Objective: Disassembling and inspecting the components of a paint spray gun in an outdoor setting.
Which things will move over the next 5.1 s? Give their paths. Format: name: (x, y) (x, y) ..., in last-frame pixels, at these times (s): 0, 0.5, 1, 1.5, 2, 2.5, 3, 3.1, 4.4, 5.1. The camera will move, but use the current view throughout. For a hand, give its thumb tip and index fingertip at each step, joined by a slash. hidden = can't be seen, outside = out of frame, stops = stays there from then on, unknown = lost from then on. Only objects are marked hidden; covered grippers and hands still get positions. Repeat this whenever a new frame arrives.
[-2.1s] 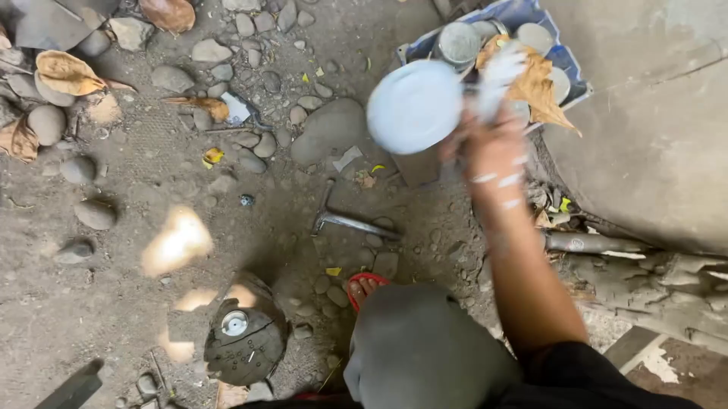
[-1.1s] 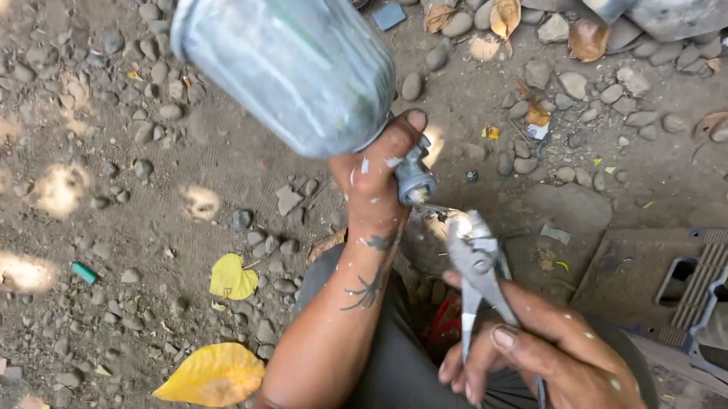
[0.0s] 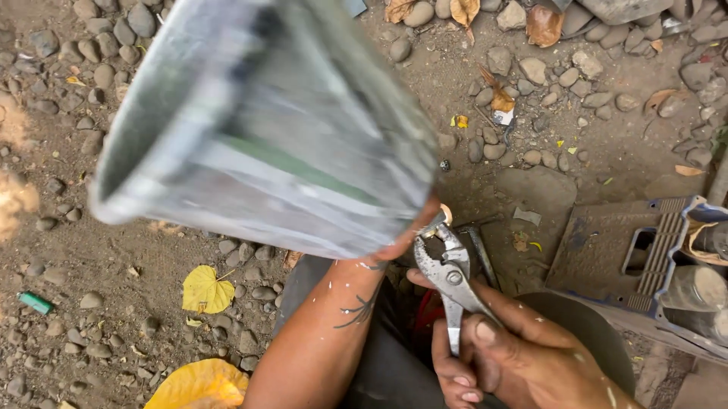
paint spray gun with metal cup: (279, 131) (281, 204) (353, 97) (413, 109) (412, 115) (403, 119) (369, 181) (383, 149) (399, 126) (402, 113)
metal slip-joint pliers: (457, 289) (479, 290) (583, 235) (554, 268) (573, 254) (579, 237) (591, 250) (565, 263) (603, 279) (594, 282)
small metal nozzle tip: (430, 227) (438, 218) (447, 208) (520, 233) (529, 225) (520, 222) (518, 224) (524, 223) (528, 227) (531, 224)
left hand: (420, 174)/(408, 153) (400, 158)/(384, 141) (435, 138)/(421, 125) (506, 159)/(499, 160) (509, 158)/(488, 155) (502, 156)/(478, 152) (494, 173)/(476, 163) (498, 166)/(474, 156) (505, 159)/(485, 166) (500, 153)/(477, 156)
right hand: (481, 326)/(418, 277) (452, 321)/(428, 277) (523, 249)/(548, 225) (528, 248)/(567, 230) (531, 235)/(559, 223) (532, 235)/(557, 219) (526, 239)/(544, 221) (531, 238)/(551, 221) (529, 242)/(553, 226) (532, 237)/(551, 220)

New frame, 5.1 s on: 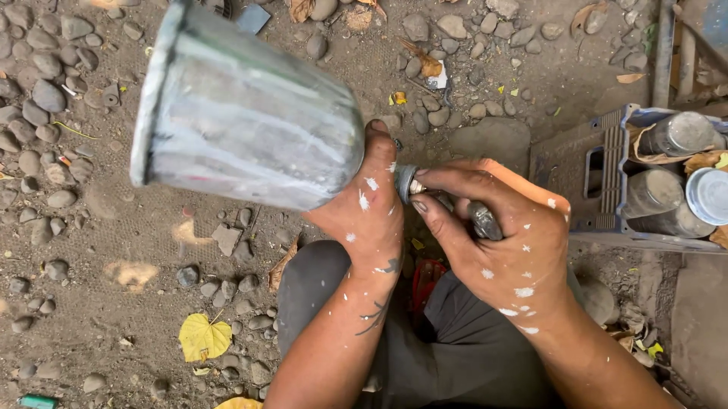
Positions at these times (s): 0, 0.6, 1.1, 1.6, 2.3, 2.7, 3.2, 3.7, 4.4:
paint spray gun with metal cup: (271, 119) (266, 119) (267, 118) (263, 115) (312, 111) (313, 141) (310, 144) (331, 118) (296, 119)
metal slip-joint pliers: (483, 220) (491, 216) (491, 218) (481, 222) (553, 194) (572, 193) (478, 203) (513, 178) (461, 232)
small metal nozzle tip: (416, 185) (413, 189) (411, 186) (407, 186) (484, 161) (514, 154) hidden hidden hidden
black round gasket disc: hidden hidden hidden hidden hidden (393, 183) (386, 192) (448, 161) (394, 230)
left hand: (376, 128)/(358, 138) (376, 126)/(350, 130) (370, 125)/(348, 130) (365, 122)/(340, 128) (349, 121)/(361, 113) (310, 169)/(400, 115) (319, 173)/(391, 129) (377, 153)/(383, 133) (360, 136)/(343, 114)
right hand: (422, 196)/(431, 175) (430, 198)/(430, 177) (427, 200)/(427, 173) (427, 198)/(422, 186) (490, 179)/(489, 152) (520, 168)/(518, 143) (438, 181)/(427, 163) (463, 159)/(462, 149) (412, 214)/(412, 205)

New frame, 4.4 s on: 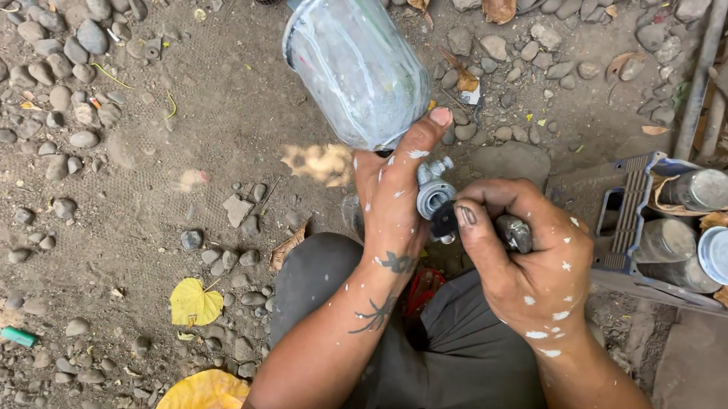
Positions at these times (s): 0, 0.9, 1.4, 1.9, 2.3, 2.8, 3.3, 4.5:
paint spray gun with metal cup: (370, 97) (388, 87) (497, 49) (501, 36) (508, 38) (511, 43) (508, 48) (512, 50)
metal slip-joint pliers: (513, 233) (518, 239) (543, 220) (558, 233) (560, 235) (562, 237) (561, 241) (567, 237)
black round gasket disc: (445, 220) (436, 210) (485, 179) (492, 191) (493, 197) (492, 199) stops
left hand: (432, 122)/(412, 101) (446, 121)/(440, 103) (482, 154)/(454, 86) (483, 190)/(464, 77) (483, 199)/(469, 82) (484, 204)/(478, 88) (472, 207)/(470, 92) (464, 216)/(477, 99)
right hand: (466, 208)/(467, 199) (469, 222)/(470, 197) (509, 197)/(503, 185) (523, 211)/(506, 194) (525, 214)/(504, 199) (525, 215)/(504, 199) (520, 221)/(505, 201) (525, 222)/(511, 207)

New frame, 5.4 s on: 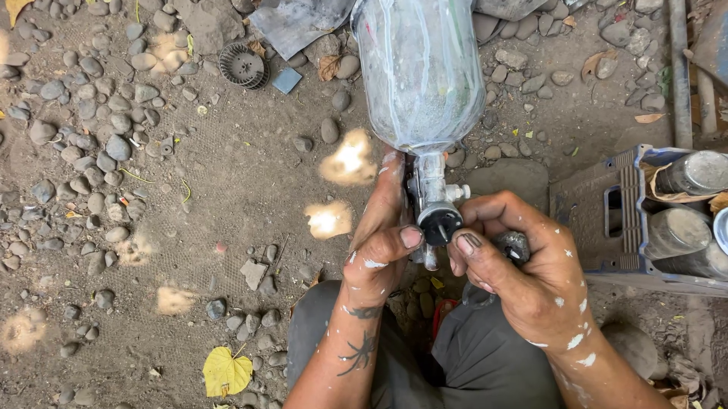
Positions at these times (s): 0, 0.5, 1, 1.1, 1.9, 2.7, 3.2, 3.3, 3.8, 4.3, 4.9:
paint spray gun with metal cup: (423, 102) (424, 102) (419, 103) (418, 104) (422, 101) (432, 96) (435, 96) (434, 95) (433, 93) stops
right hand: (469, 241)/(459, 227) (469, 239)/(459, 225) (472, 238)/(456, 222) (471, 236)/(456, 222) (470, 233)/(457, 220) (481, 229)/(469, 219) (483, 236)/(475, 222) (480, 236)/(472, 225) (479, 235)/(472, 226) (479, 232)/(471, 224) (475, 230)/(467, 223)

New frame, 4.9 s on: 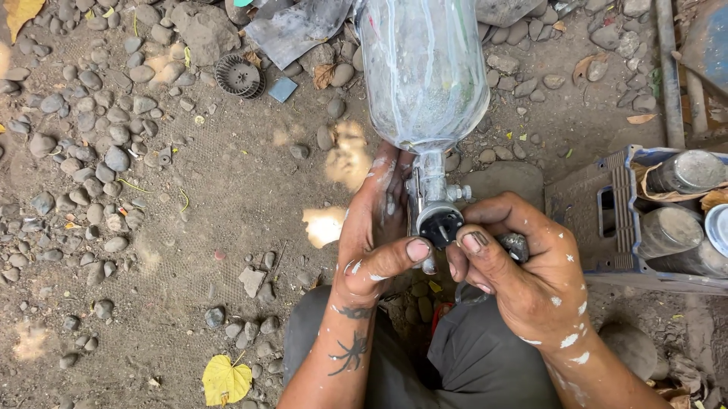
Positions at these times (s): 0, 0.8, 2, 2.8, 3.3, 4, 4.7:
paint spray gun with metal cup: (425, 100) (416, 100) (372, 96) (426, 88) outside (723, 185) hidden
metal slip-joint pliers: (511, 248) (508, 248) (526, 242) (592, 323) (637, 379) (711, 319) (409, 238)
black round gasket disc: (441, 227) (441, 231) (449, 206) hidden hidden hidden (383, 257)
left hand: (416, 260)/(402, 139) (414, 256)/(389, 141) (450, 228)/(355, 134) (400, 156)/(392, 107) (699, 238)/(700, 148) (637, 163)/(643, 117) (338, 224)/(342, 211)
right hand: (472, 237)/(464, 230) (469, 238)/(462, 233) (473, 218)/(485, 200) (512, 356)/(502, 339) (597, 356)/(574, 348) outside (384, 245)/(388, 248)

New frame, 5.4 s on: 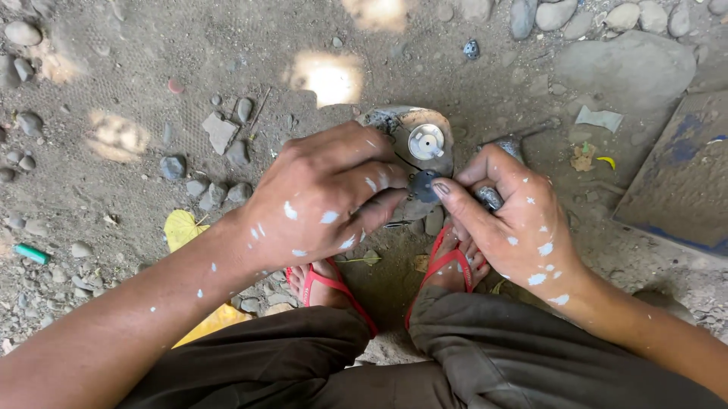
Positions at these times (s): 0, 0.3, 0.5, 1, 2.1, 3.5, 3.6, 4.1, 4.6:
metal slip-joint pliers: (488, 199) (502, 203) (492, 222) (479, 217) (598, 153) (556, 112) stops
small metal nozzle tip: hidden hidden (474, 216) (457, 217) hidden hidden hidden hidden hidden
black round gasket disc: (425, 186) (424, 189) (435, 193) (424, 202) (436, 195) stops
small metal hammer: (512, 148) (512, 148) (512, 148) (512, 148) (512, 148) (531, 167) (559, 183) (579, 161) (597, 159)
left hand: (392, 208)/(394, 185) (398, 199)/(401, 178) (388, 186)/(402, 161) (399, 203)/(400, 189) (412, 198)/(418, 185) (402, 217)/(411, 203) (404, 219)/(413, 205) (407, 213)/(417, 198) (407, 210)/(413, 201)
right hand: (444, 188)/(466, 193) (463, 192)/(469, 186) (456, 214)/(460, 171) (441, 220)/(445, 191) (566, 123)/(570, 112) (524, 180)/(545, 167) (539, 177)/(557, 165) (579, 179)/(563, 156) (582, 187)/(572, 164)

